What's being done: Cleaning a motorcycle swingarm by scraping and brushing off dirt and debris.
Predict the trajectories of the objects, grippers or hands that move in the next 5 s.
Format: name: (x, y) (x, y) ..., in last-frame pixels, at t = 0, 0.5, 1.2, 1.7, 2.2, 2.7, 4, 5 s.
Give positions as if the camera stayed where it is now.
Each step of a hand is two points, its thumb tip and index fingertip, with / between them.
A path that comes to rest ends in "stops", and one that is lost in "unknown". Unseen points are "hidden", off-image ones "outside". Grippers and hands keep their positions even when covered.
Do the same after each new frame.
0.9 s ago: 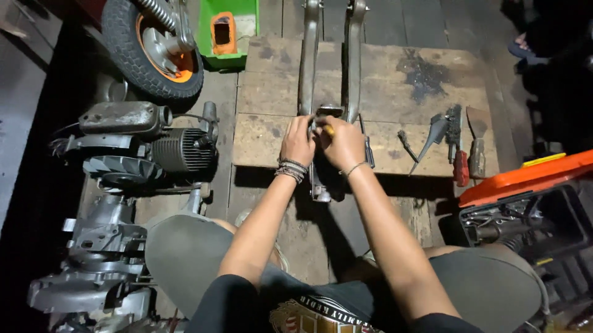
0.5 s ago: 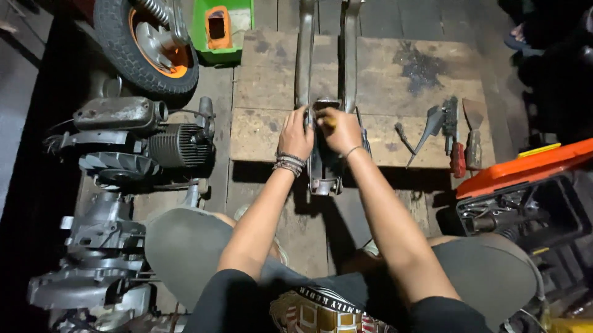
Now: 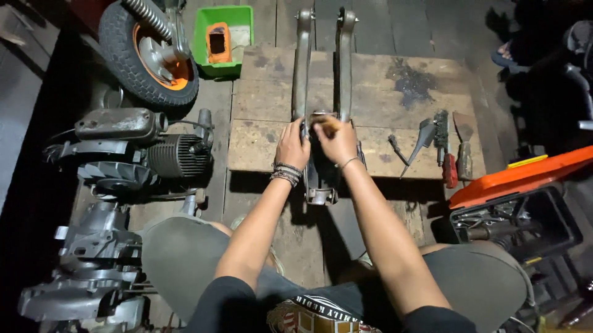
metal motorcycle swingarm: (322, 113) (321, 114) (322, 115) (322, 118) (323, 117) (323, 117) (318, 110) (300, 100)
yellow-handled brush: (326, 124) (338, 121) (377, 127) (346, 131) (405, 128) (397, 126) (388, 136) (359, 125)
left hand: (305, 137)/(303, 117) (305, 137)/(305, 119) (305, 137)/(308, 120) (308, 140)/(308, 126) (350, 173)/(316, 131) (345, 172)/(316, 132) (334, 160)/(307, 122) (301, 149)/(269, 120)
right hand: (312, 127)/(316, 123) (328, 124)/(338, 127) (363, 116)/(380, 122) (334, 127)/(344, 130) (396, 119)/(410, 122) (387, 116)/(393, 118) (383, 127)/(395, 132) (344, 117)/(356, 114)

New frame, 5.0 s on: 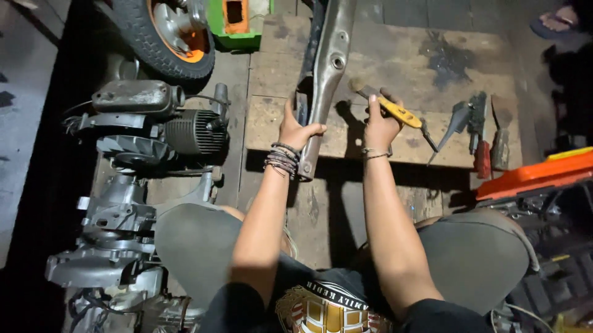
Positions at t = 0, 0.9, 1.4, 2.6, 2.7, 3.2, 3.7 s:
yellow-handled brush: (387, 105) (346, 117) (342, 123) (355, 118) (363, 116) (384, 44) (379, 67)
left hand: (324, 129)/(291, 97) (327, 132)/(296, 93) (322, 142)/(297, 94) (332, 126)/(304, 83) (336, 126)/(308, 83) (337, 129)/(310, 83) (336, 130)/(313, 80)
right hand: (372, 96)/(385, 94) (336, 112)/(346, 100) (332, 114)/(340, 106) (341, 105)/(352, 103) (351, 101)/(362, 108) (374, 41)/(372, 48) (365, 59)/(371, 62)

